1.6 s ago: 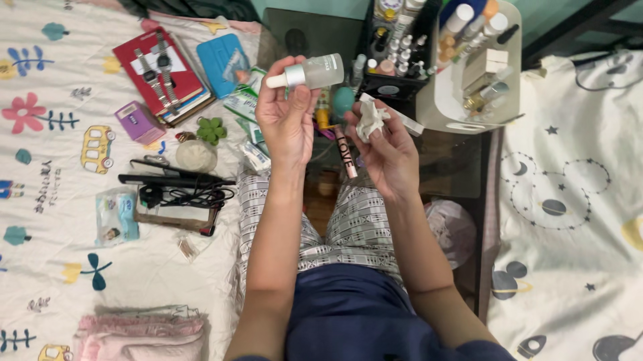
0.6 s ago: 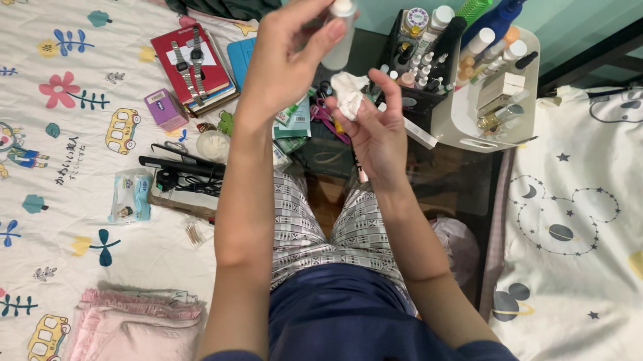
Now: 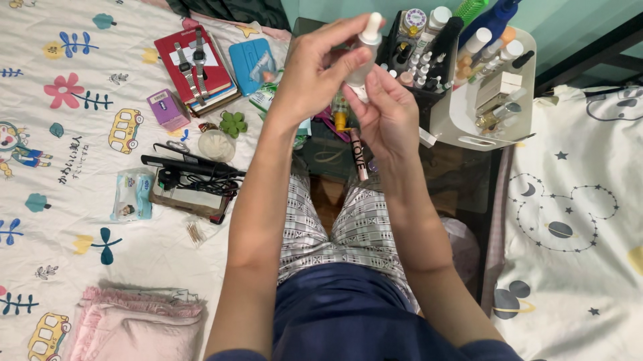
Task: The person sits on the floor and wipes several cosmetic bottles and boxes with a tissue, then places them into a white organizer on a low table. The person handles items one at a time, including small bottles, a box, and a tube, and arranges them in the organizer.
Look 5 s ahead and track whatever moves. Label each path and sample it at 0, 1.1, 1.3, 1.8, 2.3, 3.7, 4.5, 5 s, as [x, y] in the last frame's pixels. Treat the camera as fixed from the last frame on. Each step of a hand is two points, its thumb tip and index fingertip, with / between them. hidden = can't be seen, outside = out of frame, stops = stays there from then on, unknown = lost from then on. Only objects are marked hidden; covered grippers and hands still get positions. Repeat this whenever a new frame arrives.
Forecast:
frosted glass dropper bottle: [364, 52] [355, 31] [369, 41] [429, 20] hidden [449, 67] [432, 68] [437, 73]
crumpled white tissue: [360, 93] [406, 93] [436, 81] [468, 46] [549, 20] hidden hidden [444, 83]
left hand: [367, 54]/[367, 15] [345, 24]/outside [383, 45]/outside outside [395, 25]/outside [400, 88]/[388, 105] [388, 100]/[383, 106] [425, 70]/[425, 69]
right hand: [376, 72]/[359, 58] [403, 81]/[407, 60] [439, 45]/[431, 27] [472, 7]/[463, 14] outside [457, 66]/[463, 59] [438, 66]/[439, 59] [444, 75]/[449, 67]

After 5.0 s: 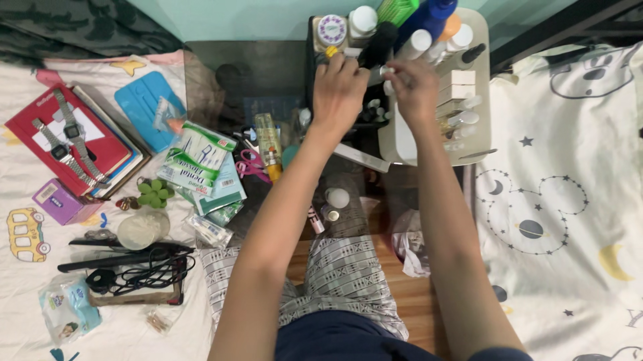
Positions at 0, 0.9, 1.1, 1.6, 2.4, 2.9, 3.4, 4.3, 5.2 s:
frosted glass dropper bottle: [378, 75] [381, 76] [381, 76] [393, 76] [379, 88] [362, 98] [346, 113] hidden [435, 79]
crumpled white tissue: [389, 88] [382, 93] [384, 90] [393, 90] [382, 99] hidden hidden hidden hidden
white bottle with yellow cap: [331, 53] [331, 53] [331, 53] [331, 53] [331, 53] [341, 78] [331, 79] [336, 54] [336, 54]
left hand: [360, 82]/[361, 80] [349, 73]/[351, 74] [350, 72]/[350, 74] [355, 79]/[353, 79] [343, 83]/[346, 78] [336, 63]/[328, 57] [324, 60]/[314, 57] [430, 92]/[420, 83] [376, 138]/[371, 131]
right hand: [387, 76]/[391, 65] [383, 79]/[382, 71] [384, 77]/[384, 68] [394, 74]/[397, 62] [382, 84]/[386, 72] [361, 92]/[358, 85] [350, 104]/[344, 97] [415, 101]/[419, 79] [435, 79]/[437, 72]

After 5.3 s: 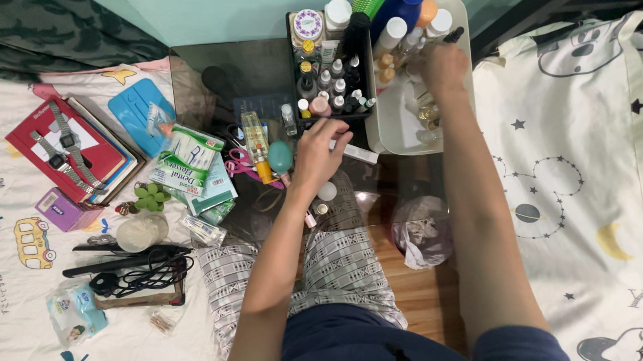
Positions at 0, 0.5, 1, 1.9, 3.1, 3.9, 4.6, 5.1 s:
crumpled white tissue: hidden hidden hidden [414, 117] [369, 211] [368, 241] [387, 231] [392, 210]
small purple bottle with gold collar: [320, 209] [320, 209] [320, 209] [320, 209] [342, 215] [350, 231] [369, 226] [383, 201]
left hand: [350, 135]/[345, 129] [349, 137]/[344, 130] [353, 140]/[349, 133] [330, 142]/[325, 136] [349, 221]/[341, 206] [351, 237]/[356, 225] [368, 236]/[373, 216] [380, 209]/[389, 194]
right hand: [418, 63]/[422, 58] [431, 37]/[433, 32] [429, 66]/[426, 64] [403, 113]/[406, 108] [371, 211]/[374, 200] [368, 238]/[366, 228] [384, 225]/[383, 221] [393, 202]/[391, 198]

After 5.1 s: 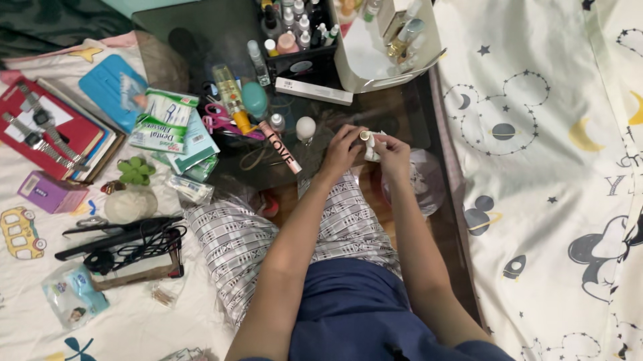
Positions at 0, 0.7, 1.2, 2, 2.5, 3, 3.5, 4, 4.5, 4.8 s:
right hand: [373, 140]/[371, 137] [372, 136]/[371, 137] [374, 133]/[374, 128] [371, 131]/[371, 135] [374, 143]/[371, 141] [385, 147]/[378, 140] [374, 136]/[373, 135] [371, 130]/[373, 127] stops

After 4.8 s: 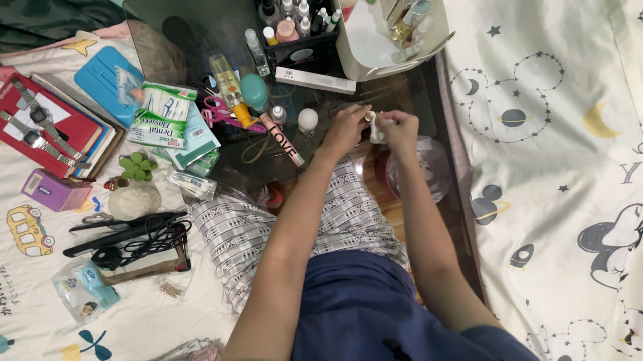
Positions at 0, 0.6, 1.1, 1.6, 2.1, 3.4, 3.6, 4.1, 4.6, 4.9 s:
crumpled white tissue: [378, 131] [379, 129] [380, 136] [379, 129] [383, 126] [377, 132] [377, 129] [376, 116] [375, 131] [376, 130]

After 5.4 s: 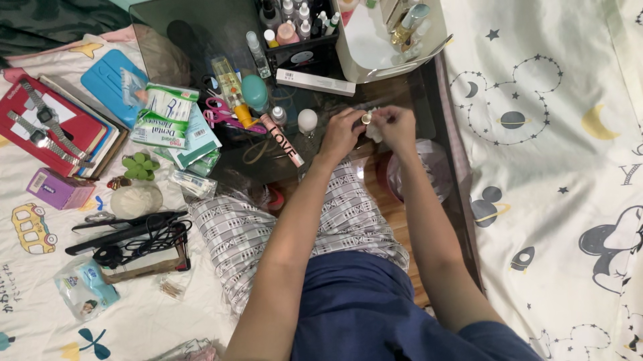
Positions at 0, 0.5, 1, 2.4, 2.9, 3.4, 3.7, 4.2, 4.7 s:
crumpled white tissue: [375, 129] [367, 132] [368, 133] [371, 130] [371, 135] [378, 127] [379, 126] [372, 132] [379, 143]
left hand: [364, 127]/[367, 112] [361, 126]/[365, 111] [359, 126]/[364, 111] [360, 124]/[359, 100] [360, 128]/[365, 108] [364, 128]/[346, 85] [365, 133]/[349, 86] [361, 131]/[349, 86] [367, 129]/[360, 97]
right hand: [374, 114]/[376, 114] [372, 115]/[371, 115] [374, 119]/[373, 119] [374, 110]/[370, 104] [376, 117]/[374, 112] [372, 113]/[361, 110] [370, 114]/[361, 116] [376, 119]/[374, 113] [387, 134]/[387, 127]

